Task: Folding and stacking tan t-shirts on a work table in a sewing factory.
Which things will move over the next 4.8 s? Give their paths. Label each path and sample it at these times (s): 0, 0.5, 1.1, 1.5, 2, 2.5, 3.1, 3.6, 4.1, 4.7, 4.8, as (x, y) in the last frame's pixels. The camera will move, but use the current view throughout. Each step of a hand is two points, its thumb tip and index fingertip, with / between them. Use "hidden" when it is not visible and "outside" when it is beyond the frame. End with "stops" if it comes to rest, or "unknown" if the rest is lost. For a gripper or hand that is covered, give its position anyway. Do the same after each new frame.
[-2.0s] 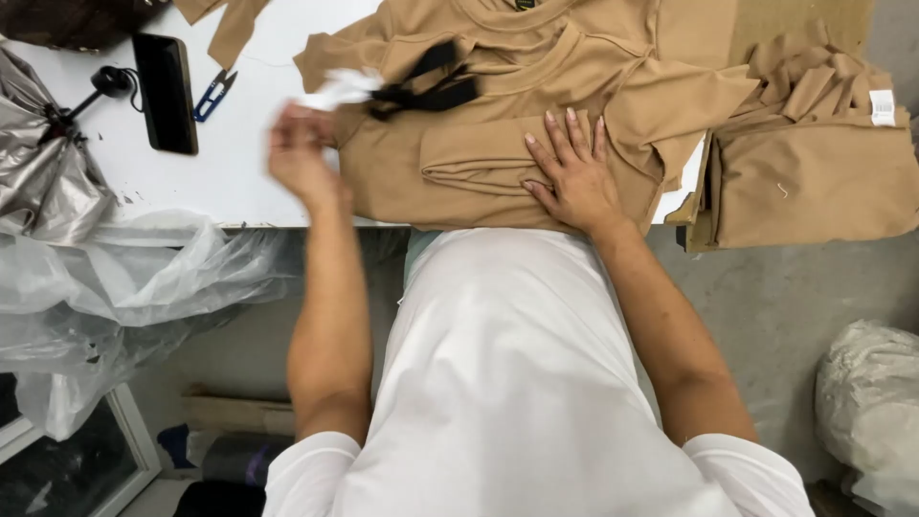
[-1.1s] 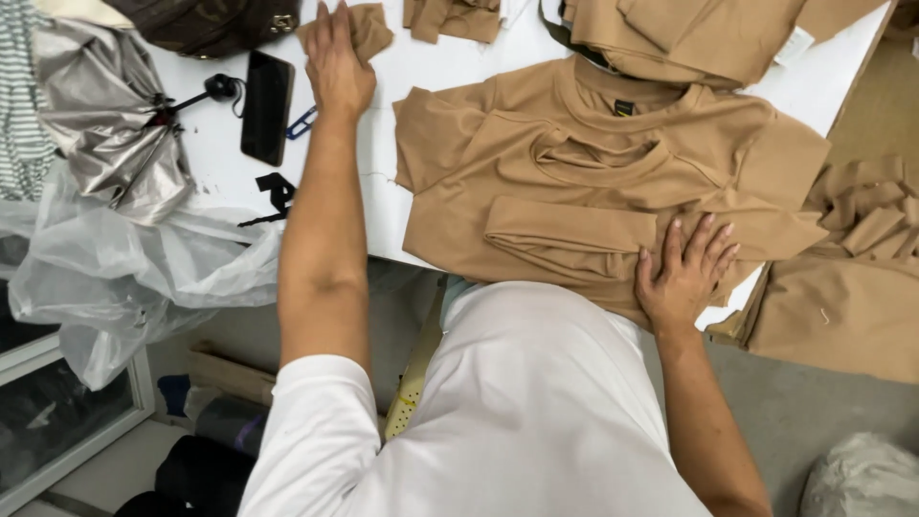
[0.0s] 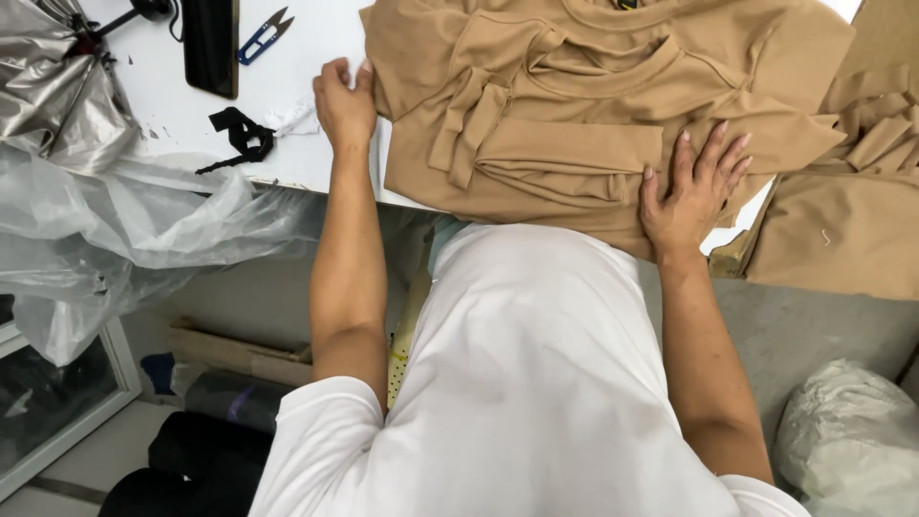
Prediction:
tan t-shirt: (589, 118) (586, 119) (590, 122) (589, 119) (592, 122) (592, 122) (569, 127) (581, 135) (580, 139) (563, 149) (558, 148)
wide folded tan fabric bands: (570, 158) (570, 158) (570, 158) (570, 158) (570, 158) (570, 158) (570, 158) (570, 158) (572, 162) (525, 154) (525, 154)
narrow tan fabric strips: (468, 126) (468, 126) (468, 126) (468, 126) (468, 126) (468, 126) (468, 126) (468, 126) (464, 122) (465, 135) (445, 141)
left hand: (364, 66)/(346, 64) (367, 63)/(370, 77) (366, 52)/(362, 64) (362, 57)/(340, 47) (472, 164)/(479, 136) (384, 114)/(354, 81) (410, 163)/(388, 163) (527, 171)/(516, 130) (517, 162)/(519, 117) (447, 94)/(437, 99) (439, 89)/(432, 92)
right hand: (652, 164)/(683, 128) (653, 165)/(682, 129) (652, 166)/(681, 133) (651, 165)/(680, 132) (653, 163)/(682, 131) (653, 161)/(683, 127) (685, 243)/(698, 255) (671, 257)/(680, 267) (678, 270)/(705, 229) (646, 293)/(700, 248) (645, 303)/(692, 263)

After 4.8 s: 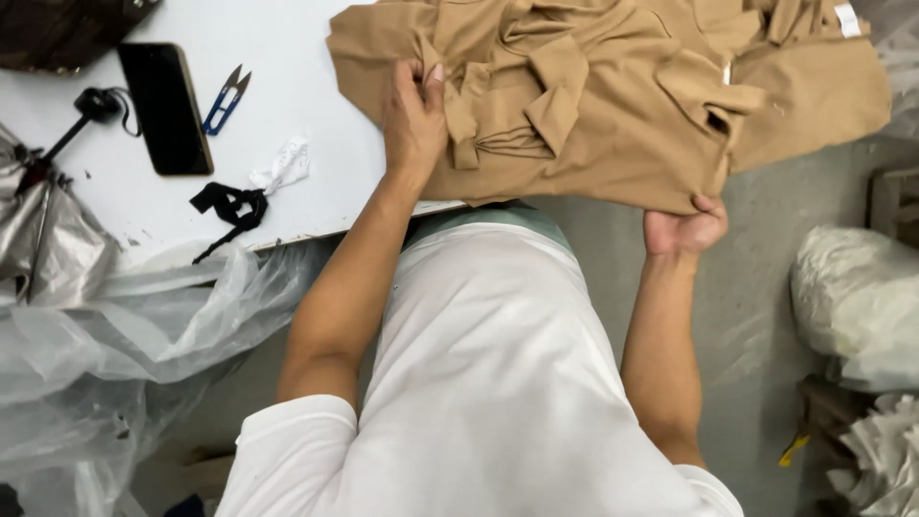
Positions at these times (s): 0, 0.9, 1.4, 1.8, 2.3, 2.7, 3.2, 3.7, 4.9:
tan t-shirt: (560, 93) (561, 100) (572, 110) (547, 91) (553, 95) (547, 91) (544, 93) (450, 99) (449, 110)
wide folded tan fabric bands: (534, 108) (537, 75) (599, 85) (596, 101) (588, 104) (588, 104) (587, 104) hidden hidden
narrow tan fabric strips: (464, 118) (494, 99) (494, 99) (494, 99) (492, 89) (513, 79) (501, 108) hidden hidden
left hand: (441, 72)/(431, 81) (559, 70)/(559, 66) (645, 68)/(617, 32) (562, 108)/(550, 103) (480, 91)/(473, 88) (517, 88)/(487, 74) (519, 144)/(504, 155) (355, 144)/(361, 154) outside/(361, 12)
right hand: (695, 198)/(720, 147) (710, 178)/(702, 149) (704, 171)/(697, 147) (676, 163)/(666, 141) (698, 138)/(680, 122) (686, 145)/(677, 117) (692, 132)/(677, 110) (439, 163)/(444, 104) (506, 148)/(518, 111)

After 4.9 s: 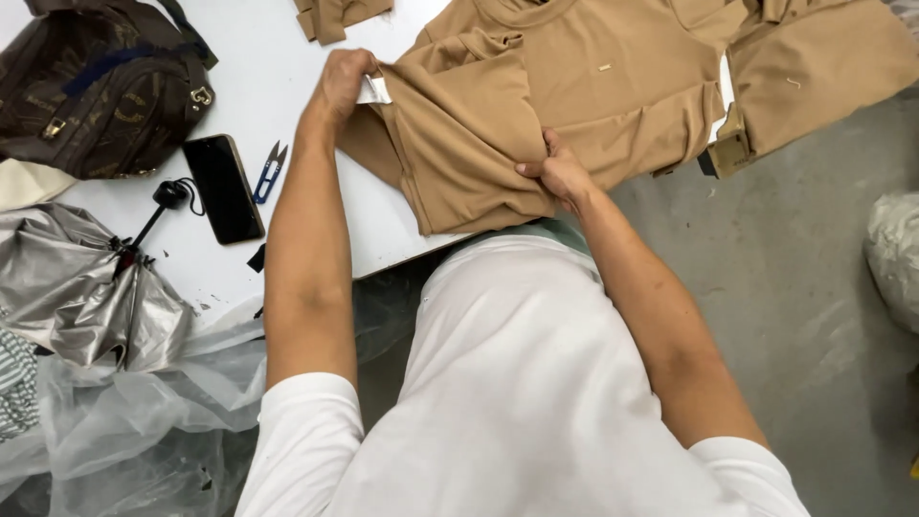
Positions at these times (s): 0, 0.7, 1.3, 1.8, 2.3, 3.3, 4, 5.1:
tan t-shirt: (459, 144) (426, 104) (688, 88) (833, 79) (820, 42) stops
tan t-shirt with small chest logo: (610, 83) (610, 83) (610, 83) (610, 83) (547, 103) (524, 102) (504, 113) (492, 117)
left hand: (371, 63)/(370, 75) (364, 173)/(393, 179) (836, 248)/(868, 208) outside (476, 168)/(445, 168) (402, 210)/(397, 218) stops
right hand: (517, 168)/(523, 133) (464, 124)/(460, 73) unknown

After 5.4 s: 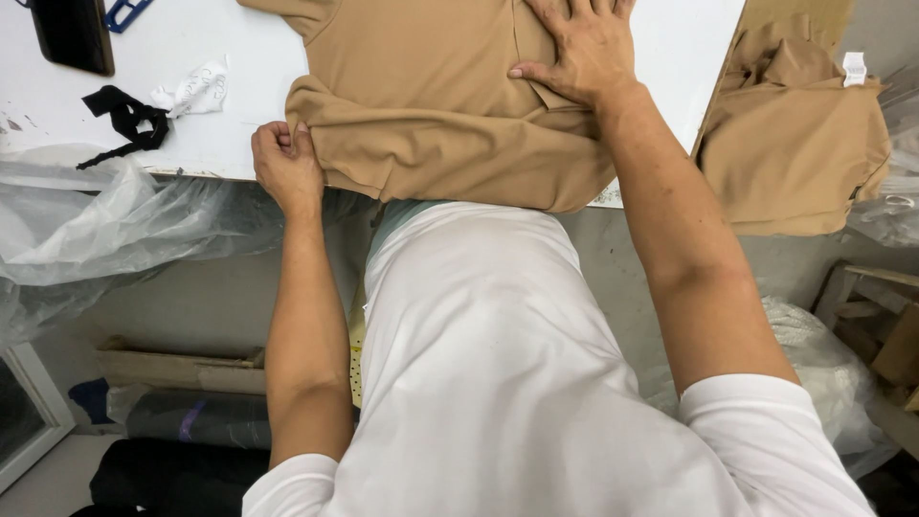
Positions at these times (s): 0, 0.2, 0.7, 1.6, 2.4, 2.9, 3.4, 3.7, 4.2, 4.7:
tan t-shirt with small chest logo: (438, 75) (439, 80) (453, 75) (492, 82) (478, 76) (478, 74) (484, 99) (470, 62) (453, 68) (443, 94)
left hand: (298, 129)/(291, 136) (300, 130)/(291, 133) outside/(255, 2) (427, 93)/(425, 55) (287, 53)/(267, 52) (301, 136)/(276, 133) (168, 81)/(165, 101) (277, 70)/(262, 57) (213, 35)/(224, 36) (318, 124)/(306, 104)
right hand: (506, 70)/outside (510, 62)/outside (590, 177)/(609, 159) (566, 185)/(607, 162) (583, 154)/(612, 133) (696, 145)/(702, 150) (678, 173)/(677, 198) (514, 150)/(535, 139) (467, 157)/(481, 151) (585, 142)/(581, 144)

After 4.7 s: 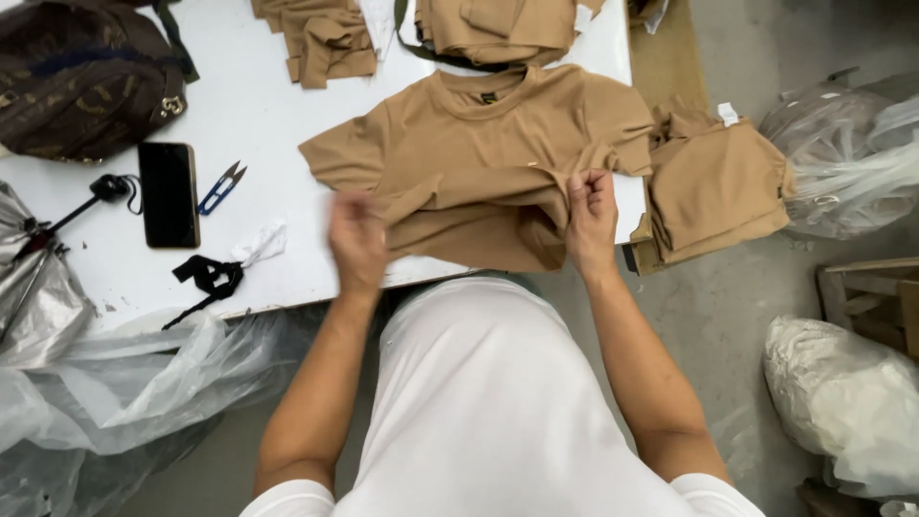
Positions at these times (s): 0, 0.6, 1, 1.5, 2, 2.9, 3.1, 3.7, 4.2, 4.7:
tan t-shirt with small chest logo: (477, 169) (487, 148) (494, 190) (473, 233) (477, 270) (551, 237) (535, 333) (418, 163) (408, 163) (480, 112)
left hand: (390, 216)/(381, 203) (520, 245)/(519, 217) (385, 262)/(388, 244) unknown
right hand: (579, 179)/(576, 182) (514, 336)/(466, 325) (645, 154)/(658, 110) (837, 174)/(884, 182) (685, 212)/(658, 205) (602, 413)/(587, 337) (626, 389)/(655, 364) (567, 173)/(575, 167) (536, 142)/(536, 142) (801, 22)/(791, 41)

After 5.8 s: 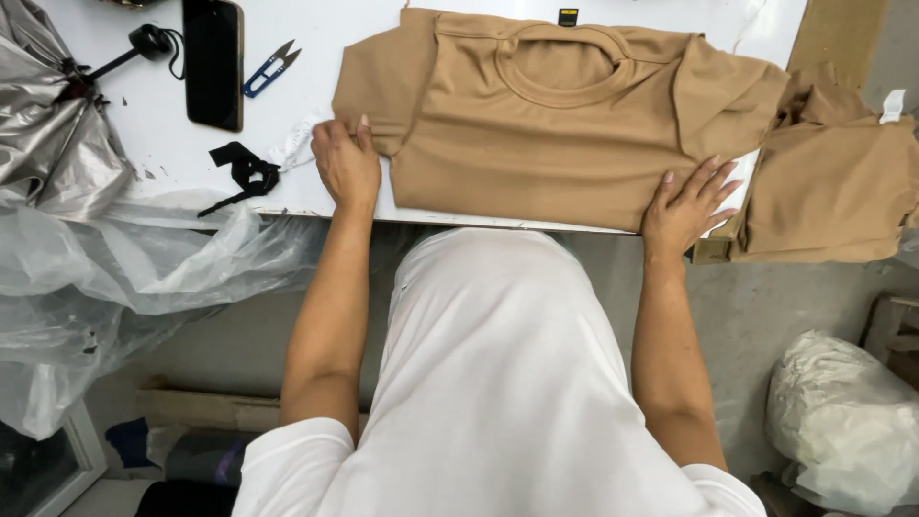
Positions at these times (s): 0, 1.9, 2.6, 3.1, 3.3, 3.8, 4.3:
tan t-shirt with small chest logo: (538, 129) (557, 133) stops
folded tan cuff strip: hidden hidden (521, 151) (492, 137) (485, 138) (496, 139) (507, 140)
folded tan cuff strip: hidden hidden (581, 188) (555, 180) (572, 178) (593, 160) hidden
left hand: (365, 120)/(348, 116) outside (483, 144)/(478, 139) (460, 127)/(456, 115) (454, 134)/(442, 108) (562, 149)/(555, 150) outside
right hand: (669, 172)/(717, 152) (639, 177)/(669, 151) (644, 176)/(674, 152) (577, 198)/(593, 193) (594, 199)/(610, 194) (626, 170)/(630, 162) (628, 197)/(665, 173)

